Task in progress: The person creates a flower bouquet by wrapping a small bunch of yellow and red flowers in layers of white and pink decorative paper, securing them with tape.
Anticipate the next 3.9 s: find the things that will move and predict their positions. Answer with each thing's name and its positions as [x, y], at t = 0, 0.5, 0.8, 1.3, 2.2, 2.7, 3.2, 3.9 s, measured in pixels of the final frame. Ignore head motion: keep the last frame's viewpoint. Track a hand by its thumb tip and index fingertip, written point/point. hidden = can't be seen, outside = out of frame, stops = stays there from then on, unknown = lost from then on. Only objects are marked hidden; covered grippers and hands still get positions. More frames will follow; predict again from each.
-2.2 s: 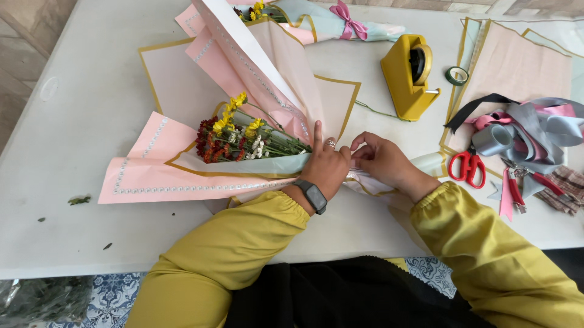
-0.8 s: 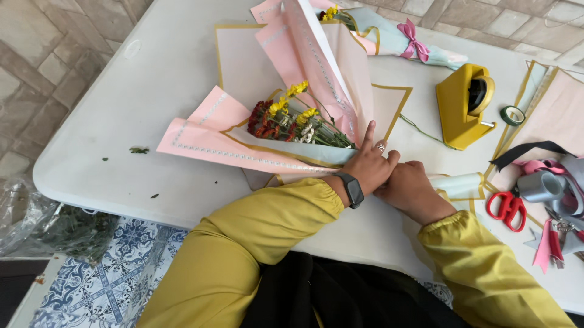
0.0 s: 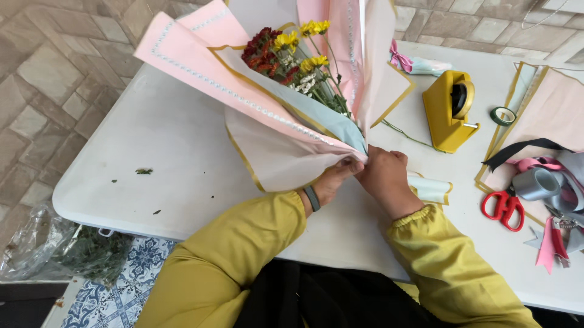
flower bouquet in pink and white paper: [315, 89] [303, 115] [307, 107] [307, 110] [292, 97] [293, 86] [286, 86] [321, 76]
left hand: [354, 156]/[360, 143] [353, 145]/[363, 132] [341, 155]/[352, 143] [340, 153]/[352, 142] [314, 135]/[338, 136] [351, 126]/[348, 120] [333, 117]/[337, 112] [308, 121]/[303, 114]
right hand: [356, 167]/[363, 161] [359, 179]/[365, 164] [362, 180]/[365, 164] [351, 179]/[372, 148] [336, 168]/[348, 150] [345, 144]/[348, 139] [333, 149]/[345, 129] [356, 143]/[367, 132]

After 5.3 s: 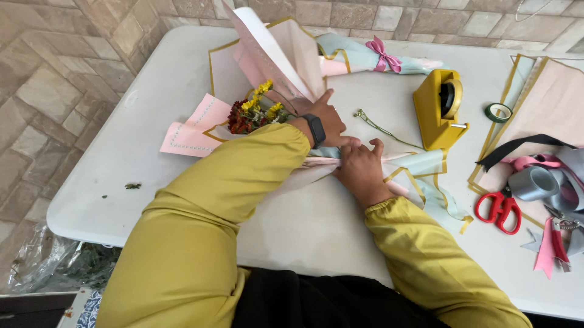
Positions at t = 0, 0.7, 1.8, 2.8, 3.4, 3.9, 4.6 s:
flower bouquet in pink and white paper: [281, 113] [284, 123] [288, 130] [289, 130] [289, 132] [286, 131] [284, 129]
left hand: [360, 149]/[336, 132] [337, 187]/[368, 136] [337, 172]/[346, 152] [339, 171]/[347, 153] [338, 171]/[346, 154] [334, 161]/[341, 153] [327, 153]/[336, 155]
right hand: [343, 167]/[345, 150] [343, 163]/[348, 160] [340, 178]/[356, 154] [476, 113]/[469, 122] [459, 155]/[461, 156] [367, 165]/[362, 170] [345, 167]/[352, 161]

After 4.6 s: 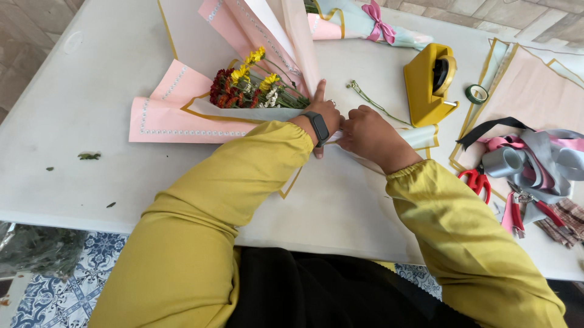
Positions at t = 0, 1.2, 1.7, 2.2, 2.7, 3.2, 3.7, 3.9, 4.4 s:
left hand: [328, 125]/[334, 128] [331, 127]/[334, 129] [331, 127]/[334, 130] [341, 153]/[339, 124] [345, 152]/[347, 131] [345, 153]/[345, 132] [346, 153]/[346, 132] [345, 152]/[346, 130] [339, 143]/[346, 125]
right hand: [341, 141]/[349, 134] [343, 133]/[349, 122] [345, 143]/[350, 130] [341, 147]/[346, 136] [433, 85]/[441, 90] [455, 78]/[446, 88] [451, 109]/[450, 103] [434, 116]/[430, 120] [443, 113]/[442, 114]

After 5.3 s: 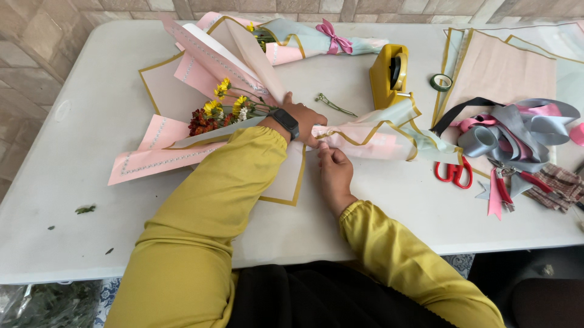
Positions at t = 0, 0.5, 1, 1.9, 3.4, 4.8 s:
flower bouquet in pink and white paper: [251, 114] [248, 114] [244, 115] [245, 115] [244, 120] [241, 121]
left hand: [316, 144]/[327, 126] [321, 143]/[325, 125] [318, 134]/[319, 124] [320, 136]/[322, 125] [317, 136]/[319, 124] [302, 153]/[303, 143]
right hand: [324, 145]/[319, 157] [324, 148]/[318, 154] [311, 146]/[315, 146] [313, 143]/[326, 129] [318, 140]/[317, 137] [309, 201]/[305, 192]

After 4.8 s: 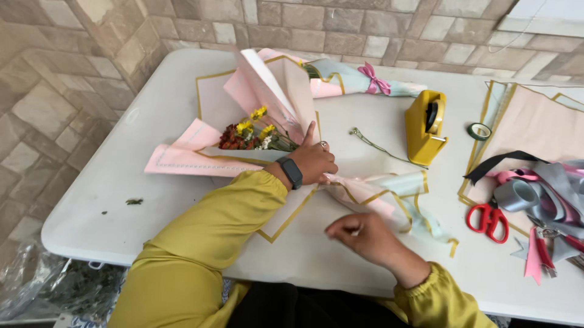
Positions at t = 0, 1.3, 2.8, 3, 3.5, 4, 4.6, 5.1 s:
flower bouquet in pink and white paper: [277, 142] [307, 115] [339, 180] [337, 187] [339, 179] [340, 177] [345, 170] [343, 164]
left hand: [329, 179]/[332, 169] [321, 150]/[317, 142] [205, 129]/[220, 130] [226, 142]/[229, 140] [216, 155]/[214, 157] [212, 161]/[209, 165] [293, 243]/[299, 241] [295, 210]/[299, 213]
right hand: [330, 225]/[327, 215] [311, 205]/[331, 179] [432, 214]/[409, 206] [425, 215]/[407, 208] [405, 207]/[399, 192] [408, 206]/[406, 200] [410, 202]/[406, 189] [404, 208]/[405, 192]

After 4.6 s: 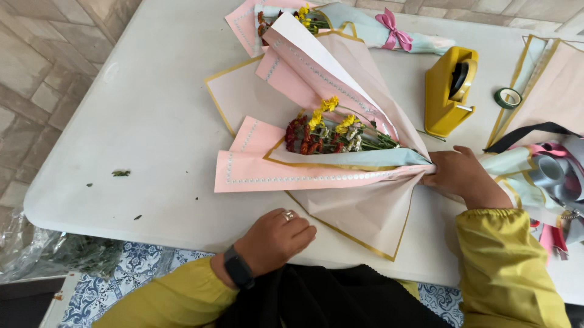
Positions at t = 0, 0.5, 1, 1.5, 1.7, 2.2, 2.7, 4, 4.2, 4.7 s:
flower bouquet in pink and white paper: [356, 139] [357, 135] [343, 137] [327, 125] [320, 120] [319, 106] [312, 76] [315, 88] [323, 87] [305, 87]
left hand: [301, 226]/[307, 224] [303, 189]/[307, 192] [277, 167]/[288, 163] [343, 236]/[346, 194] [315, 178]/[319, 172] [300, 158]/[314, 143] [329, 118]/[309, 115] [285, 117]/[298, 110] [326, 134]/[329, 124] [304, 124]/[299, 115]
right hand: [426, 178]/[422, 162] [419, 184]/[421, 166] [404, 184]/[414, 171] [374, 182]/[389, 160] [355, 182]/[377, 158] [351, 166]/[371, 134] [329, 148]/[357, 120] [308, 142]/[349, 100] [320, 141]/[354, 100] [324, 189]/[350, 131]

